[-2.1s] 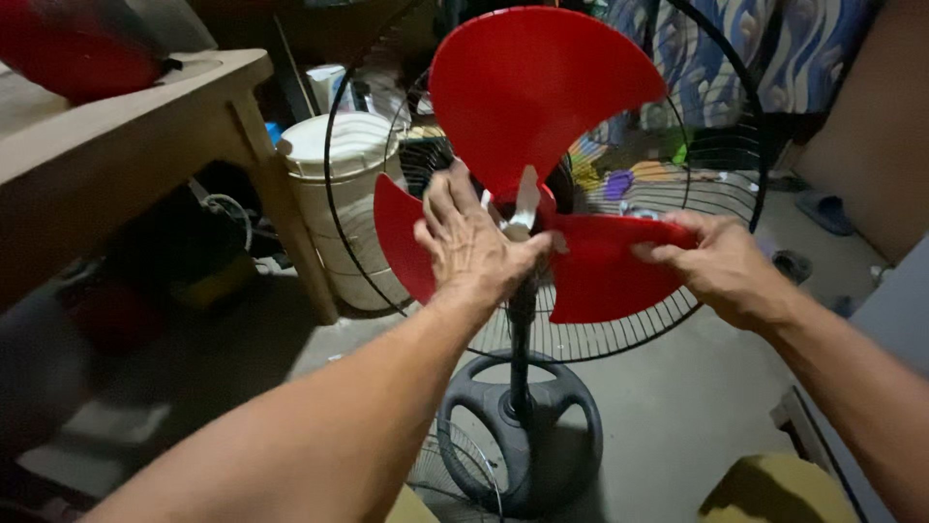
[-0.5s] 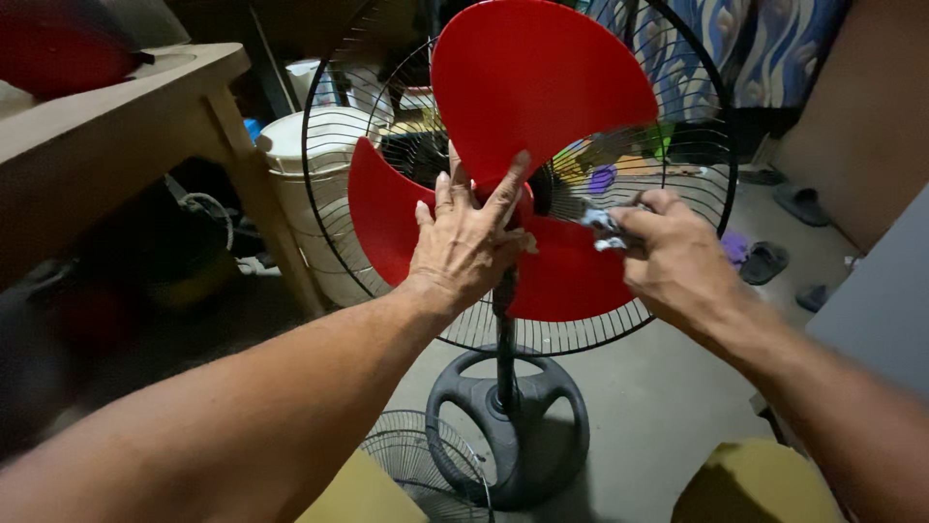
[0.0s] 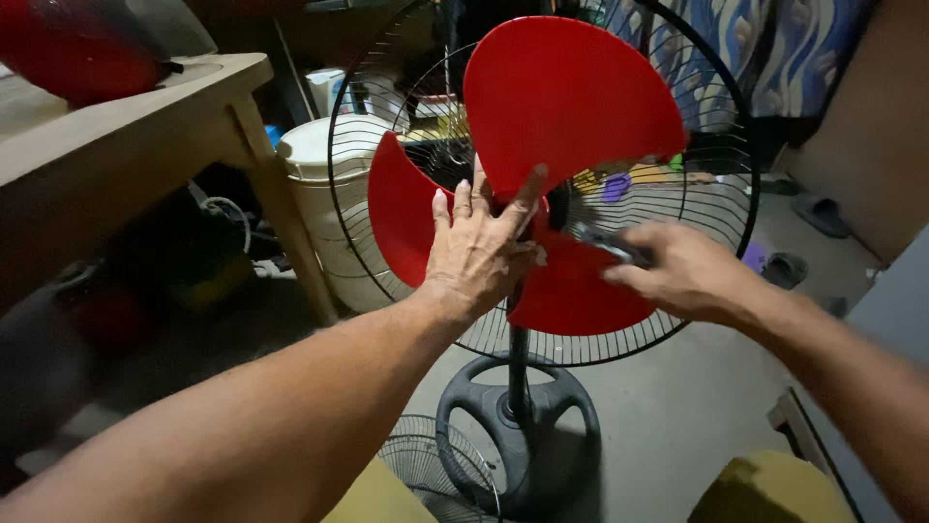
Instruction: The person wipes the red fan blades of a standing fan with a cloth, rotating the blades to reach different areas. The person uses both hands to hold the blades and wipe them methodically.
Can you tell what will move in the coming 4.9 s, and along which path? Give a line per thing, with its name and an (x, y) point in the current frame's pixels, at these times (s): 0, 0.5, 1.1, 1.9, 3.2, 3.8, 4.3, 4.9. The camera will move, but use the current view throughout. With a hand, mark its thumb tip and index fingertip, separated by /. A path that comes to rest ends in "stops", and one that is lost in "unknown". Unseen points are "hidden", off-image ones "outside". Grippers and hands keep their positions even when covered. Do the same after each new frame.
patterned gray-white cloth: (607, 241) (597, 240) (636, 260) (615, 227) (573, 207) (562, 207) (608, 220) (638, 233)
left hand: (544, 257)/(538, 168) (496, 186)/(416, 119) (436, 166)/(355, 112) (462, 189)/(375, 100) (553, 251)/(564, 126) (549, 255)/(553, 129) (547, 258)/(552, 133) (553, 253)/(546, 133)
right hand: (607, 274)/(611, 266) (612, 267)/(603, 257) (644, 282)/(642, 263) (629, 250)/(617, 233) (583, 214)/(581, 223) (564, 218)/(569, 229) (617, 232)/(611, 239) (648, 237)/(640, 258)

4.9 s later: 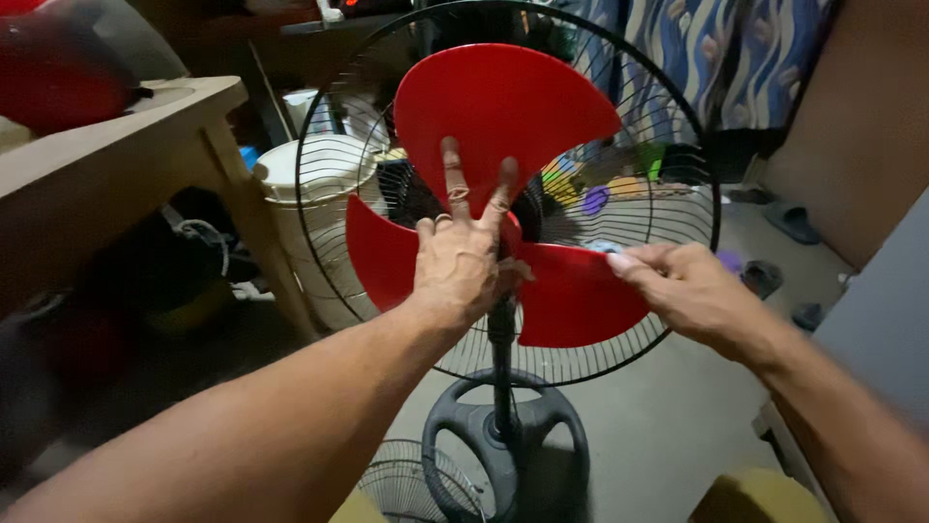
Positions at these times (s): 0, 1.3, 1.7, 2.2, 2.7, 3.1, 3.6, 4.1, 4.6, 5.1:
patterned gray-white cloth: (607, 250) (617, 264) (622, 236) (675, 265) (674, 248) (645, 242) (543, 267) (535, 271) (552, 271) (581, 284)
left hand: (526, 272)/(511, 156) (508, 283)/(506, 162) (520, 278)/(488, 152) (518, 263)/(447, 150) (517, 245)/(418, 176) (507, 240)/(408, 200) (516, 209)/(402, 218) (520, 216)/(401, 219) (522, 214)/(403, 221) (510, 216)/(401, 227)
right hand: (615, 254)/(611, 274) (664, 226)/(607, 266) (692, 209)/(595, 240) (722, 203)/(625, 222) (686, 196)/(635, 195) (721, 182)/(632, 195) (584, 270)/(565, 245) (532, 285)/(524, 254) (556, 282)/(544, 257) (587, 293)/(579, 261)

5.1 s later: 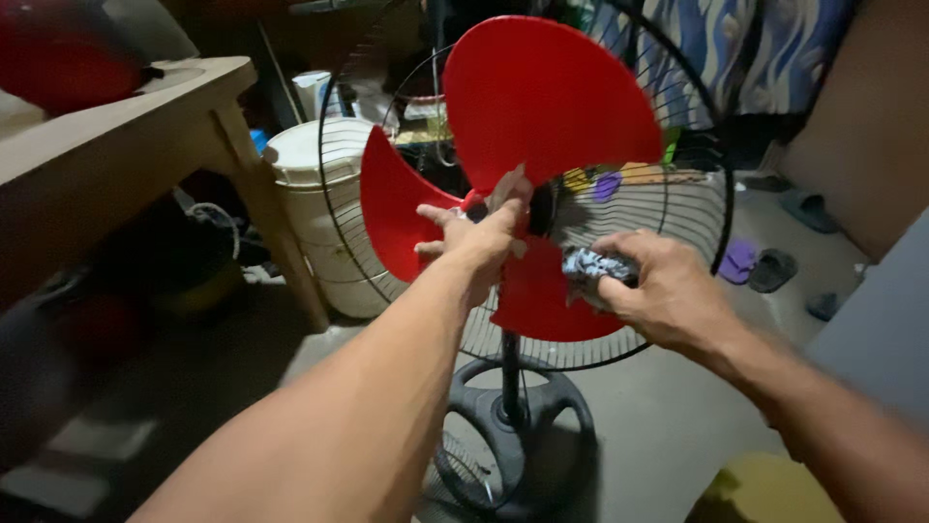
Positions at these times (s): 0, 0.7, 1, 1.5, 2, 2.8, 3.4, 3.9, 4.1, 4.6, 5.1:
patterned gray-white cloth: (597, 270) (609, 278) (560, 236) (592, 245) (616, 270) (626, 280) (573, 248) (632, 279) (620, 285) (590, 277) (609, 304)
left hand: (525, 200)/(413, 210) (526, 197)/(412, 212) (533, 192)/(415, 226) (536, 181)/(413, 228) (537, 189)/(411, 221) (535, 199)/(417, 222) (541, 197)/(429, 211) (547, 253)/(439, 200) (543, 235)/(486, 145) (537, 248)/(503, 187) (536, 237)/(497, 193)
right hand: (603, 279)/(595, 247) (610, 286)/(601, 267) (568, 250)/(559, 218) (603, 254)/(593, 238) (622, 279)/(612, 260) (627, 289)/(618, 280) (582, 266)/(583, 251) (634, 277)/(630, 269) (609, 280)/(617, 286) (571, 276)/(578, 269) (602, 310)/(596, 300)

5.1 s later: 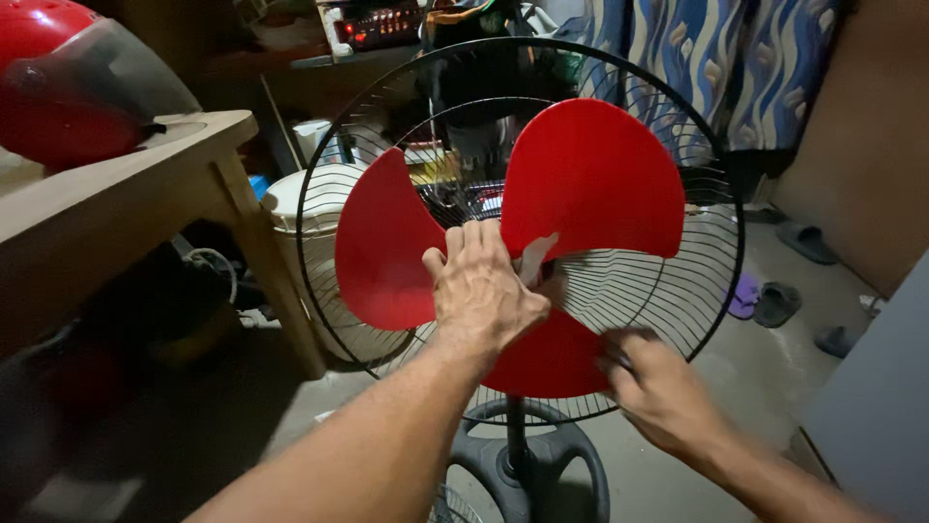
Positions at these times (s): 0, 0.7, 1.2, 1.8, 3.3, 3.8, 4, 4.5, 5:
patterned gray-white cloth: (615, 353) (602, 328) (565, 298) (675, 249) (612, 312) (554, 293) (595, 322) (547, 298) (612, 337)
left hand: (538, 288)/(497, 245) (544, 282)/(487, 241) (538, 281)/(483, 248) (538, 270)/(485, 246) (531, 275)/(485, 241) (520, 275)/(478, 243) (525, 255)/(481, 253) (512, 283)/(473, 241) (522, 264)/(478, 247)
right hand: (608, 360)/(601, 348) (595, 352)/(597, 335) (585, 327)/(590, 322) (666, 272)/(690, 234) (613, 305)/(586, 324) (557, 315)/(538, 312) (581, 330)/(590, 343) (555, 315)/(553, 322) (603, 345)/(597, 357)

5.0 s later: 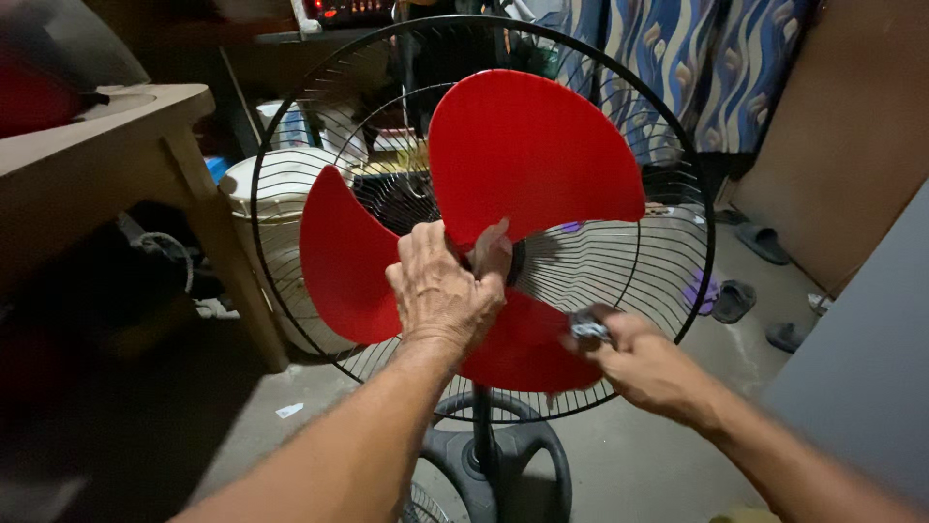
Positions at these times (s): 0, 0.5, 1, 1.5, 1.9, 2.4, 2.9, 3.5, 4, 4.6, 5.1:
patterned gray-white cloth: (586, 331) (556, 293) (620, 270) (668, 258) (684, 262) (688, 263) (608, 301) (592, 306) (539, 283) (526, 274) (514, 274)
left hand: (499, 257)/(455, 239) (519, 260)/(467, 223) (499, 237)/(429, 246) (483, 232)/(421, 249) (470, 224)/(415, 257) (467, 219)/(418, 271) (455, 222)/(429, 284) (429, 230)/(460, 279) (516, 276)/(468, 201) (519, 250)/(459, 211) (523, 243)/(448, 219)
right hand: (577, 339)/(571, 351) (566, 311)/(558, 315) (601, 286)/(603, 293) (651, 259)/(615, 273) (659, 249)/(615, 246) (659, 246)/(616, 246) (638, 267)/(615, 263) (595, 333)/(590, 353) (534, 299)/(530, 311) (525, 284)/(504, 297) (495, 279)/(481, 296)

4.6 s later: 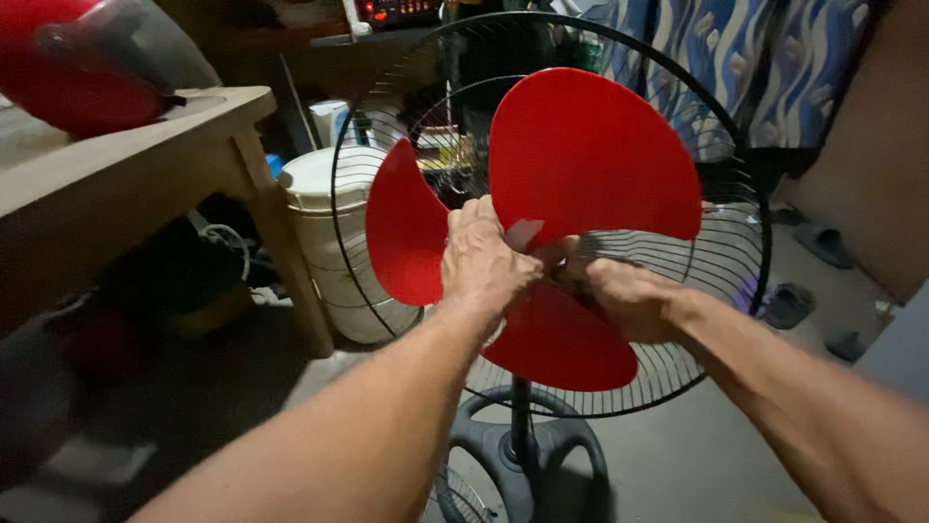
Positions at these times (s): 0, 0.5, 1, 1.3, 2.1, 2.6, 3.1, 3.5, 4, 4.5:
red three-blade fan rotor: (508, 254) (500, 258) (496, 254) (504, 254) (502, 257) (497, 256) (506, 254) (510, 250) (528, 263) (532, 262)
patterned gray-white cloth: (570, 270) (558, 270) (608, 314) (627, 261) (573, 290) (561, 278) (590, 279) (616, 302) (643, 236) (669, 228)
left hand: (566, 245)/(505, 207) (571, 238)/(494, 213) (567, 234)/(490, 216) (560, 229)/(484, 219) (570, 239)/(494, 216) (563, 236)/(484, 221) (559, 243)/(478, 222) (537, 255)/(483, 219) (577, 234)/(482, 234) (581, 231)/(489, 236)
right hand: (569, 280)/(547, 293) (539, 274)/(523, 290) (612, 299)/(600, 326) (668, 236)/(643, 236) (567, 307)/(545, 313) (571, 292)/(554, 306) (594, 288)/(572, 292) (610, 311)/(599, 315) (665, 257)/(644, 221) (650, 266)/(666, 223)

